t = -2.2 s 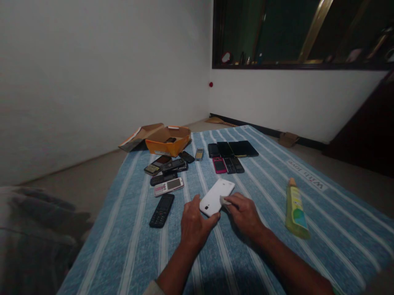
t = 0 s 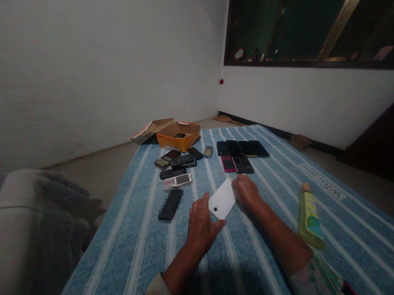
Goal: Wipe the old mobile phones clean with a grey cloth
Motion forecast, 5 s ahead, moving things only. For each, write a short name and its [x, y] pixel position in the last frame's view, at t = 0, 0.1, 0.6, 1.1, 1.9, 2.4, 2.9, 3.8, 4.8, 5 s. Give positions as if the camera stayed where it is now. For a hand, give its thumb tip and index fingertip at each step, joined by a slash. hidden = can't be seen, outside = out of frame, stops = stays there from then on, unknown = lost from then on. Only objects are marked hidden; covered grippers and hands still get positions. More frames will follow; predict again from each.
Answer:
white smartphone: [223, 199] [223, 200] [224, 198] [225, 198] [220, 197] [225, 199] [225, 204] [219, 203] stops
small grey cloth: [233, 184] [234, 186] [225, 199] [223, 200] [228, 192] [231, 190] [235, 188] [234, 190] hidden hidden
left hand: [219, 221]/[209, 193] [220, 221]/[209, 193] [218, 219]/[209, 193] [218, 219]/[209, 194] [219, 218]/[209, 195] [220, 233]/[222, 214] [211, 194]/[230, 182] [201, 216]/[206, 195] [206, 224]/[205, 199] [207, 224]/[204, 199]
right hand: [236, 186]/[235, 189] [238, 190]/[236, 192] [228, 205]/[225, 207] [227, 206]/[224, 208] [232, 195]/[225, 194] [232, 191]/[226, 190] [236, 188]/[230, 187] [238, 192]/[230, 191] [233, 198]/[230, 200] [237, 206]/[233, 210]

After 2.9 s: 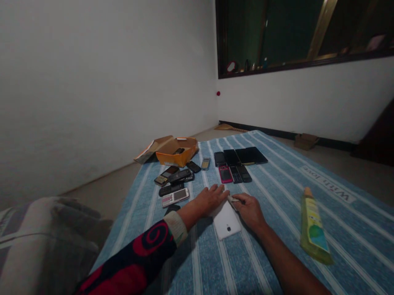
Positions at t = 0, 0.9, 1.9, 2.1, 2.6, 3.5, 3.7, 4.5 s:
white smartphone: [225, 217] [219, 217] [216, 219] stops
left hand: [210, 208]/[229, 194] [201, 232]/[205, 210] [207, 241]/[204, 213] stops
right hand: [233, 200]/[228, 199] [236, 204]/[229, 204] [232, 210]/[230, 213] [236, 219]/[233, 223] [227, 211]/[223, 214] [232, 221]/[228, 223] [228, 227]/[224, 228] [221, 224]/[219, 226]

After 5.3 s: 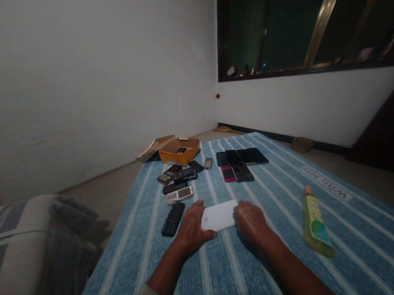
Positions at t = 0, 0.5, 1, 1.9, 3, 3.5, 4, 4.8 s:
right hand: [240, 215]/[236, 218] [238, 215]/[235, 218] [235, 220]/[232, 223] [238, 220]/[234, 222] [215, 233]/[214, 233] [209, 233]/[208, 234] [204, 229]/[204, 226] [239, 211]/[236, 212]

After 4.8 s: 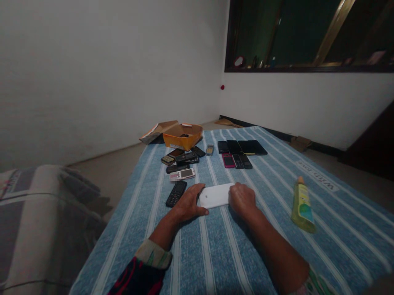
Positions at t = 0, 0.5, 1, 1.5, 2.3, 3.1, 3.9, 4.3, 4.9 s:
right hand: [234, 192]/[232, 194] [235, 197]/[232, 198] [204, 202]/[203, 197] [231, 182]/[229, 183] [235, 199]/[233, 202] [228, 204]/[225, 205] [201, 206]/[200, 206] [200, 206]/[200, 204] [209, 202]/[209, 201]

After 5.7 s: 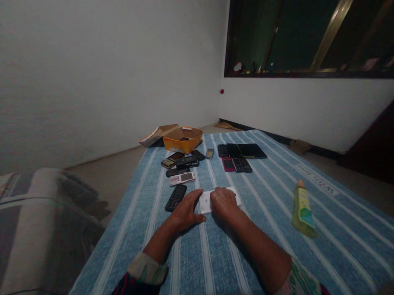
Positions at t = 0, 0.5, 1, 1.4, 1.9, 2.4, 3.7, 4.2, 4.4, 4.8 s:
small grey cloth: hidden hidden hidden hidden [223, 202] hidden [216, 204] [212, 204] hidden hidden
right hand: [214, 200]/[213, 199] [209, 195]/[208, 196] [212, 211]/[211, 211] [233, 203]/[229, 205] [228, 205]/[225, 208] [220, 208]/[217, 210] [218, 210]/[216, 211] [215, 212]/[213, 213] [215, 208]/[212, 210] [214, 199]/[212, 202]

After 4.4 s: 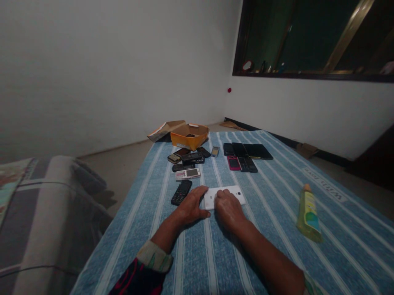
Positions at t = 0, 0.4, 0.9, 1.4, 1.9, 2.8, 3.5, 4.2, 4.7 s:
small grey cloth: hidden hidden hidden [219, 201] hidden hidden [231, 193] [228, 197] [220, 203]
right hand: [218, 204]/[216, 206] [219, 196]/[216, 198] [218, 193]/[216, 196] [223, 208]/[220, 211] [216, 192]/[213, 194] [232, 190]/[229, 192] [235, 195]/[232, 199] [233, 204]/[228, 206] [225, 210]/[220, 214]

